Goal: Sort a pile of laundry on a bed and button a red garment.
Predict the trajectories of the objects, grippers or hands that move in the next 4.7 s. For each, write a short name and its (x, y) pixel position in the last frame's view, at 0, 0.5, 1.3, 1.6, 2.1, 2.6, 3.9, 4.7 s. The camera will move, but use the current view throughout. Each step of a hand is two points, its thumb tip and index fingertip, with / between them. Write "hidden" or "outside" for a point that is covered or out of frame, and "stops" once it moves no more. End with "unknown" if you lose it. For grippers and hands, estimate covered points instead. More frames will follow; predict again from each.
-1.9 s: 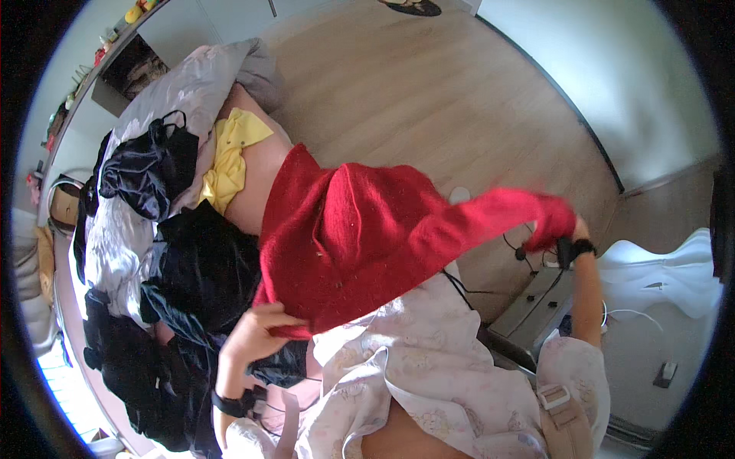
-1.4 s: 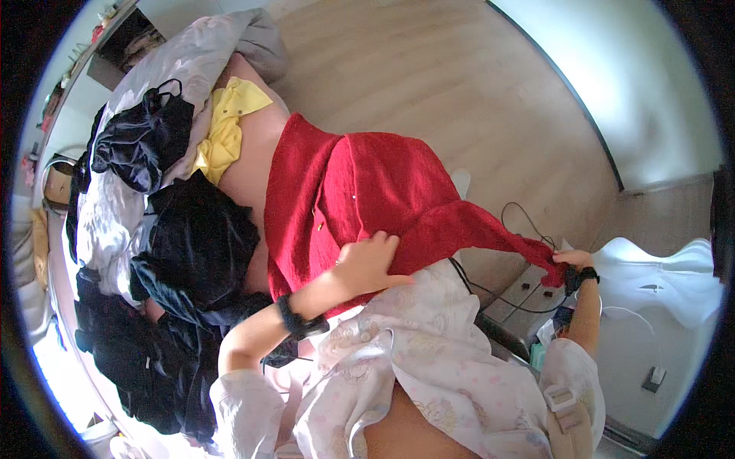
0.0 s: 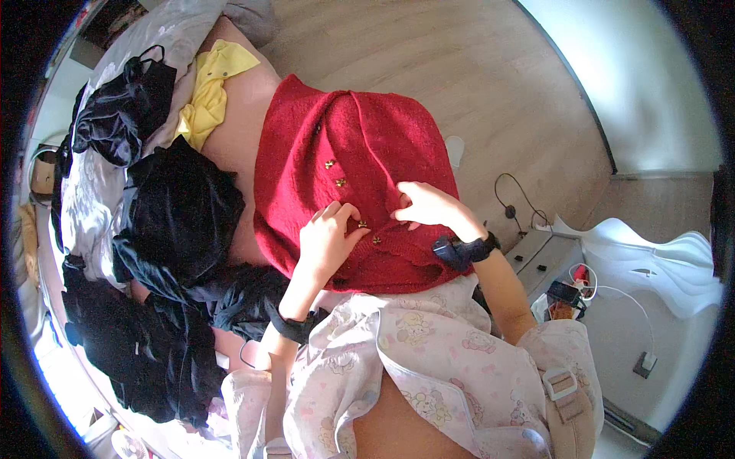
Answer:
red knit cardigan: (356, 189) (357, 188) (357, 188) (356, 189) (357, 190) (343, 175) (359, 170) (354, 161)
left hand: (367, 231)/(353, 219) (363, 230)/(357, 220) (364, 232)/(354, 221) (364, 232)/(356, 221) (366, 233)/(359, 221) (360, 226)/(358, 220) (376, 207)/(371, 202) (359, 175)/(380, 163)
right hand: (396, 215)/(400, 198) (407, 221)/(395, 199) (408, 218)/(405, 201) (403, 218)/(399, 202) (400, 218)/(395, 197) (373, 218)/(370, 202) (363, 213)/(367, 212) (384, 206)/(381, 199)

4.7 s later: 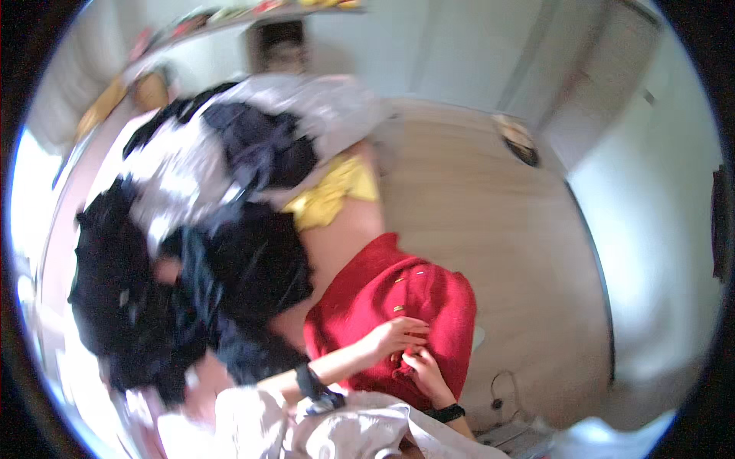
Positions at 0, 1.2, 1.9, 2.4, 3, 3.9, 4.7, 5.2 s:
white tissue: hidden hidden outside (511, 389) hidden hidden hidden hidden
left hand: (410, 327)/(425, 326) (238, 339)/(239, 331) (342, 300)/(338, 299) (438, 406)/(466, 344) outside outside outside outside
right hand: (407, 357)/(406, 351) (444, 343)/(439, 343) outside (508, 405)/(517, 402) unknown

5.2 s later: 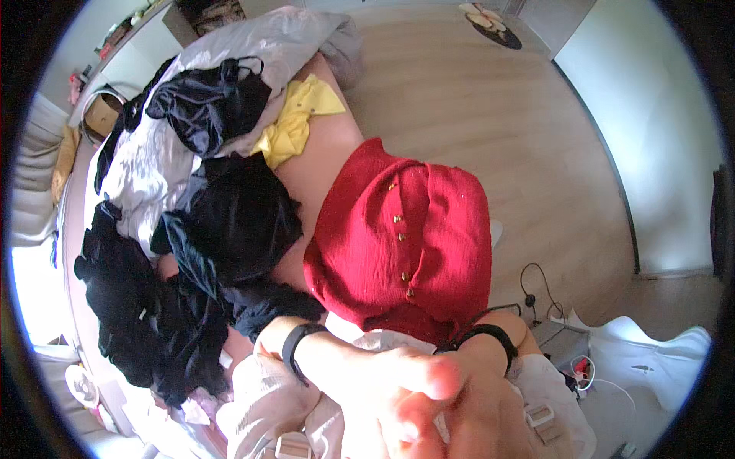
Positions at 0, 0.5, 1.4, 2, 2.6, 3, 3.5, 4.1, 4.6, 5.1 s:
white tissue: hidden hidden (521, 254) (531, 398) (530, 387) (529, 375) stops
left hand: outside outside/(458, 415) (376, 265)/(382, 240) (370, 264)/(372, 256) (419, 286)/(409, 274) (409, 279)/(410, 284) (405, 275)/(407, 276) (389, 270)/(384, 266) (400, 284)/(399, 275) (400, 288)/(398, 275)
right hand: (430, 380)/(483, 438) outside (518, 273)/(520, 263) (533, 400)/(527, 405) (557, 360)/(564, 361) (439, 290)/(443, 273) (427, 296)/(425, 286) (425, 291)/(421, 289) (419, 291)/(416, 286) (421, 290)/(417, 281)

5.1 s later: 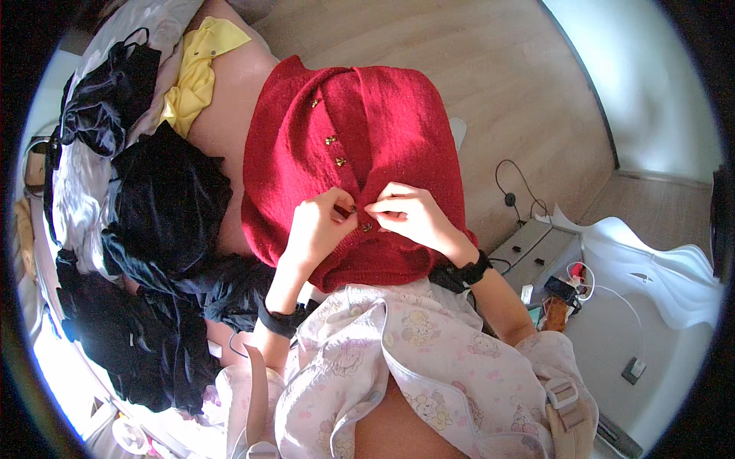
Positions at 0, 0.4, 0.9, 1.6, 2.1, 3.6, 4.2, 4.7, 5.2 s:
left hand: (356, 221)/(349, 206) (353, 211)/(355, 202) (356, 210)/(359, 202) (357, 221)/(348, 209) (363, 215)/(351, 206) (364, 216)/(361, 206) (345, 171)/(336, 154) (359, 159)/(356, 149) (370, 157)/(360, 152)
right hand: (380, 219)/(373, 210) (380, 217)/(371, 207) (381, 209)/(373, 206) (372, 220)/(373, 211) (372, 220)/(379, 213) (377, 210)/(377, 212) (386, 161)/(375, 154) (390, 164)/(397, 167) (393, 141)/(397, 145)

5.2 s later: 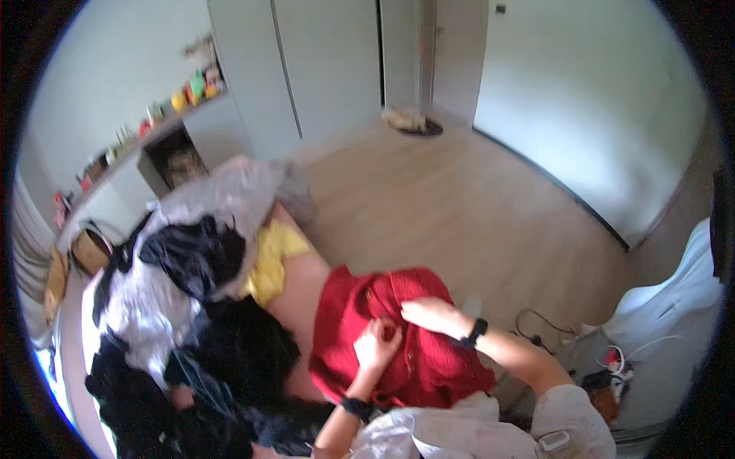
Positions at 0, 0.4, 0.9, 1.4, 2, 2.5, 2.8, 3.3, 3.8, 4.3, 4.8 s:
left hand: (397, 330)/(389, 327) (384, 336)/(376, 329) (388, 335)/(378, 336) (385, 335)/(380, 338) (387, 332)/(382, 332) (386, 328)/(382, 330) (385, 329)/(384, 330) (383, 339)/(371, 332) (388, 339)/(382, 336) (385, 332)/(384, 329) (387, 333)/(387, 330)
right hand: (410, 316)/(413, 318) (414, 320)/(413, 315) (402, 323)/(406, 317) (401, 329)/(403, 329) (394, 333)/(395, 332) (401, 324)/(397, 325) (400, 325)/(396, 328) (404, 324)/(410, 320) (393, 331)/(394, 327) (396, 330)/(394, 325) (399, 324)/(394, 326)

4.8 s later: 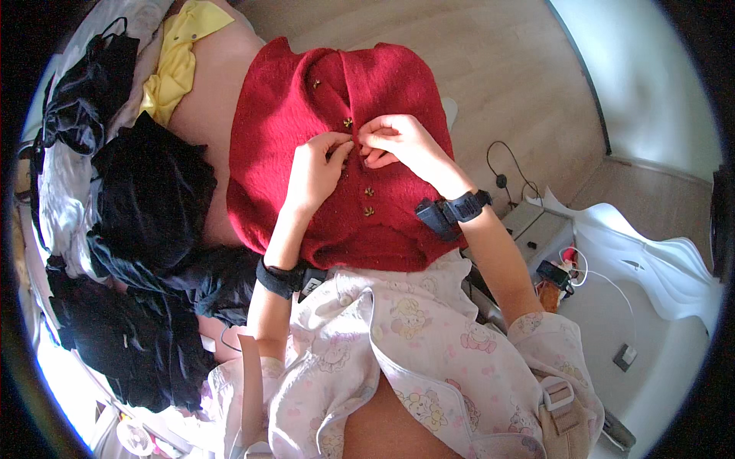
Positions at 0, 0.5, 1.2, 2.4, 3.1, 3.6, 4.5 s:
red knit cardigan: (342, 153) (343, 153) (344, 151) (349, 149) (362, 156) stops
white tissue: (521, 276) (521, 276) (521, 276) (521, 276) (521, 276) (521, 276) (580, 428)
left hand: (346, 145)/(347, 138) (349, 146)/(345, 135) (356, 147)/(343, 139) (349, 141)/(342, 133) (332, 116)/(331, 121) (330, 124)/(326, 113) (348, 135)/(346, 126)
right hand: (367, 134)/(359, 135) (365, 139)/(362, 138) (361, 139)/(363, 137) (357, 133)/(358, 131) (344, 126)/(348, 127) (499, 228)/(508, 229) (615, 457)/(588, 458)

